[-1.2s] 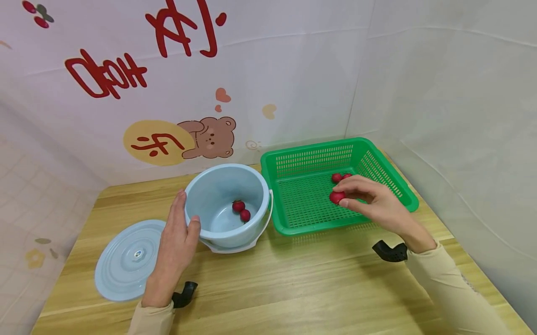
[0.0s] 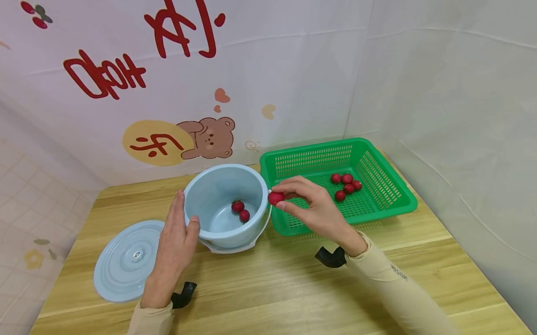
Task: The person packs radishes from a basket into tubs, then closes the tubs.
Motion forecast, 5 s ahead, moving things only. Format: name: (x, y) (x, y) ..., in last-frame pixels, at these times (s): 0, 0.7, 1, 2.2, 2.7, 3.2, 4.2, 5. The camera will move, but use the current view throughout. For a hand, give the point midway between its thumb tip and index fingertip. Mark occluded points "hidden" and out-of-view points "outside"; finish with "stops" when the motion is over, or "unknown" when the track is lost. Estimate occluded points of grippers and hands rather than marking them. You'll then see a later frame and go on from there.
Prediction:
red radish: (276, 198) (248, 203) (244, 206) (248, 219) stops
right hand: (277, 202) (245, 208) (241, 211) (318, 167) (329, 157) (332, 159) (334, 173) (334, 179)

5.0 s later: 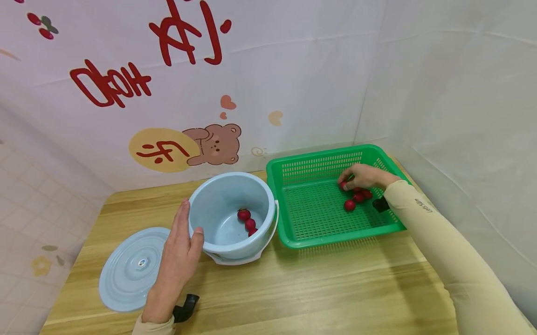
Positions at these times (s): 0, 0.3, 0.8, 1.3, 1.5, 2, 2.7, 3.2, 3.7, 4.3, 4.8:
red radish: (344, 185) (344, 179) (347, 170) (350, 165) (353, 164) (358, 163) (339, 173) (317, 180) (287, 195) (259, 209) (251, 213)
right hand: (343, 186) (343, 180) (346, 168) (351, 161) (353, 160) (358, 159) (339, 171) (317, 179) (286, 193) (256, 210) (246, 217)

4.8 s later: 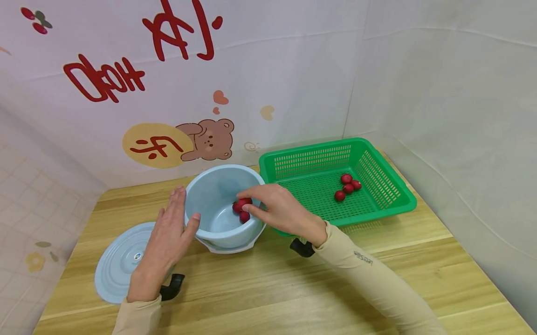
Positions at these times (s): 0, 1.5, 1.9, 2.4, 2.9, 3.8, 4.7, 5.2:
red radish: (245, 203) (221, 231) stops
red radish: (339, 196) (339, 196) (339, 196) (339, 196) (339, 196) (338, 195) (339, 193) (336, 183)
right hand: (240, 207) (312, 167) (321, 166) (325, 174) (328, 182) (335, 196) (337, 195) (336, 186)

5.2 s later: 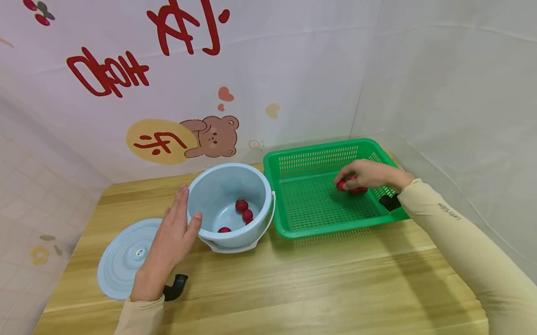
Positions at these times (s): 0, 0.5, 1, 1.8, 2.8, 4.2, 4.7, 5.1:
red radish: (342, 185) (340, 174) (346, 165) (335, 169) (290, 186) (244, 205) (257, 210) (257, 210)
right hand: (342, 187) (341, 175) (348, 165) (337, 168) (290, 189) (239, 209) (248, 208) (281, 195)

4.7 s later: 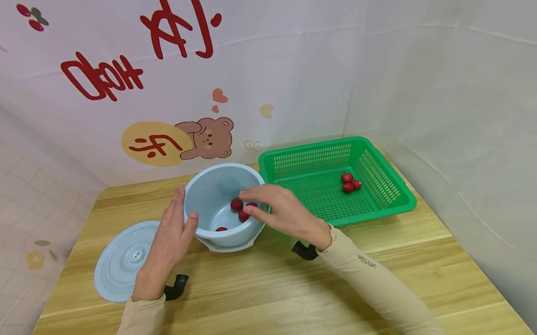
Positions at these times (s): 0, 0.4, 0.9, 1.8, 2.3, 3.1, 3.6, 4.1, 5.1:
red radish: (347, 178) (347, 178) (347, 178) (347, 178) (347, 178) (347, 178) (344, 179) (330, 186) (330, 186)
right hand: (244, 207) (275, 193) (310, 172) (332, 156) (337, 156) (339, 169) (338, 173) (337, 179) (329, 176)

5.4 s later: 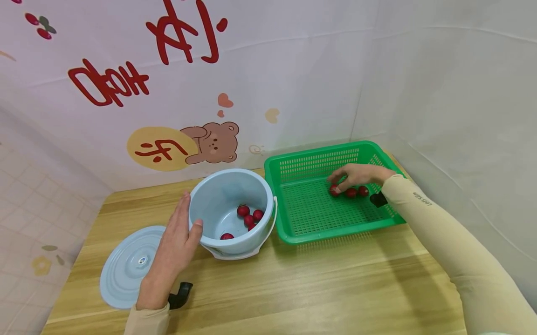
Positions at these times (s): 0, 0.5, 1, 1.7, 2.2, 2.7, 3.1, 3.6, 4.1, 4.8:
red radish: (335, 191) (334, 190) (335, 183) (334, 171) (334, 167) (324, 169) (310, 174) (287, 184) (263, 193) (237, 207)
right hand: (333, 187) (333, 191) (334, 184) (334, 170) (335, 165) (326, 168) (311, 175) (287, 185) (261, 195) (234, 210)

